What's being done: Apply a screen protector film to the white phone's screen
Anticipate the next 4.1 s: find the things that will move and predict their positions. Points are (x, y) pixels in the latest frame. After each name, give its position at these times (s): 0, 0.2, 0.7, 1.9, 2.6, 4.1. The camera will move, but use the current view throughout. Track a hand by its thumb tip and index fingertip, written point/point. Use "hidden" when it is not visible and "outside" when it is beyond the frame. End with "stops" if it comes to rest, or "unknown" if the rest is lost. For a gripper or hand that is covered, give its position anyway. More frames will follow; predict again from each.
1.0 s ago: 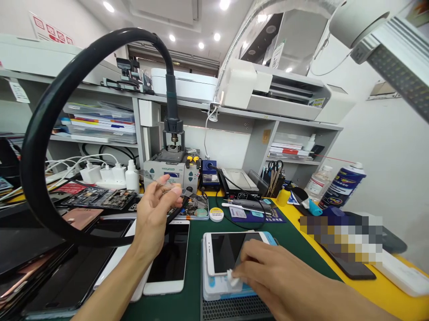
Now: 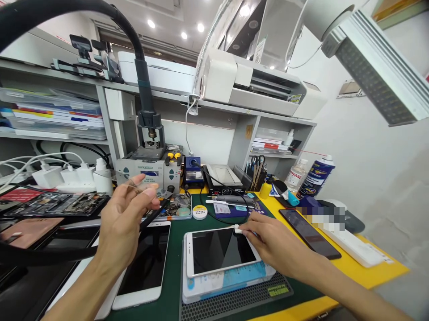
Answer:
small white cleaning wipe: (238, 229) (237, 234) (264, 302) (252, 241) (234, 256) (216, 250)
right hand: (246, 229)/(239, 236) (246, 235)/(239, 243) (269, 291)/(264, 305) (257, 237)/(256, 251) (245, 259)/(245, 279) (227, 251)/(218, 262)

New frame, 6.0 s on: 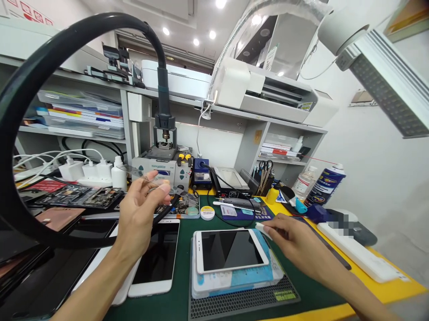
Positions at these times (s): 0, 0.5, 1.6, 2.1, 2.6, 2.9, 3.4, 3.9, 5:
small white cleaning wipe: (259, 226) (247, 229) (259, 226) (249, 242) (237, 256) (205, 264) (250, 222) (240, 229) hidden
right hand: (264, 225)/(261, 233) (253, 229)/(251, 242) (264, 222)/(259, 231) (258, 243)/(263, 263) (247, 269)/(234, 265) (212, 283)/(201, 271) (256, 227)/(248, 230) (249, 232)/(244, 246) unknown

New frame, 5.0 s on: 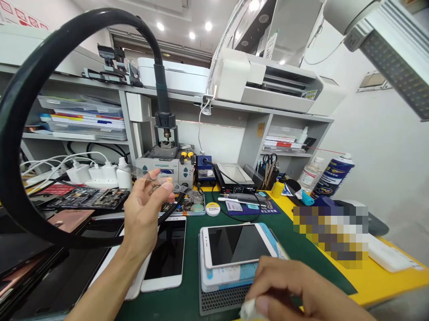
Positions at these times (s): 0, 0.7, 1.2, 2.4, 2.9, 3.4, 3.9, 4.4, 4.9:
small white cleaning wipe: hidden (251, 225) (224, 227) (276, 241) (256, 220) (255, 226) (262, 243) (261, 250) (232, 257)

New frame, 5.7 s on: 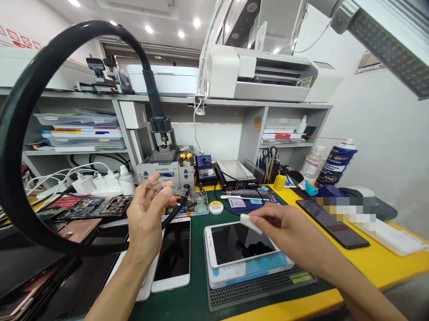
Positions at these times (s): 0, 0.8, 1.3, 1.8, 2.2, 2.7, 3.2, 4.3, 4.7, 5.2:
clear screen protector film: (156, 186) (157, 186) (155, 186) (154, 187) (155, 187) (156, 186) (159, 185) (163, 189) stops
small white cleaning wipe: (246, 220) (243, 219) (205, 227) (204, 247) (208, 265) (226, 261) (264, 250) (258, 215) (261, 222) (278, 248)
right hand: (251, 216)/(250, 229) (250, 220)/(249, 234) (216, 228)/(220, 245) (218, 248)/(221, 269) (222, 268)/(214, 282) (247, 269)/(237, 284) (282, 257)/(271, 268) (268, 214)/(261, 220) (270, 223)/(266, 232) (289, 254)/(283, 265)

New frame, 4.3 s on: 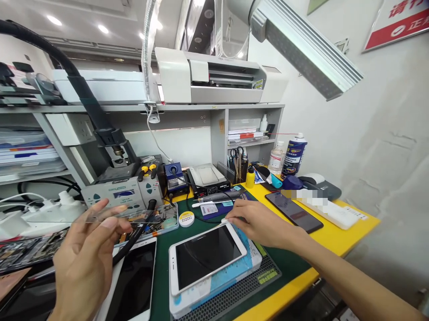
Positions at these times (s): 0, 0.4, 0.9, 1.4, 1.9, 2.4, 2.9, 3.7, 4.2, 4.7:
clear screen protector film: (104, 217) (107, 217) (107, 217) (106, 215) (100, 215) (92, 215) stops
small white cleaning wipe: (225, 220) (227, 227) (241, 253) (255, 237) (216, 207) (194, 206) (182, 215) (183, 216) (184, 206) (187, 213)
left hand: (118, 214)/(109, 200) (117, 216)/(109, 201) (118, 216)/(109, 200) (119, 215)/(110, 200) (112, 214)/(106, 200) (102, 214)/(98, 200) (100, 215)/(97, 201) (105, 213)/(100, 199) (103, 213)/(99, 200) (100, 213)/(99, 200)
right hand: (232, 218)/(228, 225) (235, 227)/(232, 237) (249, 257)/(245, 270) (253, 233)/(256, 245) (214, 200)/(219, 210) (195, 202)/(192, 206) (193, 205)/(190, 208) (185, 214)/(192, 217) (182, 209)/(184, 209) (184, 212)/(186, 211)

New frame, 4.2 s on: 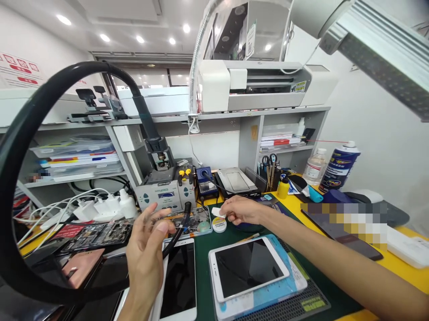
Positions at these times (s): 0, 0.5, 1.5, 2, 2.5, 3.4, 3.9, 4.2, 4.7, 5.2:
clear screen protector film: (156, 218) (155, 218) (163, 221) (191, 229) (229, 228) (246, 234) (244, 233) (244, 242) (240, 248) (246, 249)
small white cleaning wipe: (218, 212) (219, 219) stops
left hand: (164, 219)/(156, 204) (163, 219)/(155, 204) (171, 222)/(164, 205) (188, 227)/(180, 206) (234, 233)/(215, 203) (250, 250)/(227, 211) (228, 255)/(214, 216) (220, 266)/(209, 226) (207, 282)/(206, 231) (209, 278)/(208, 235)
right hand: (216, 215)/(216, 214) (217, 218)/(217, 216) (222, 219)/(232, 224) (256, 216)/(250, 219) (279, 261)/(247, 198) (270, 257)/(245, 212) (270, 250)/(247, 213) (273, 252)/(249, 215) (270, 253)/(249, 217) (277, 261)/(250, 220)

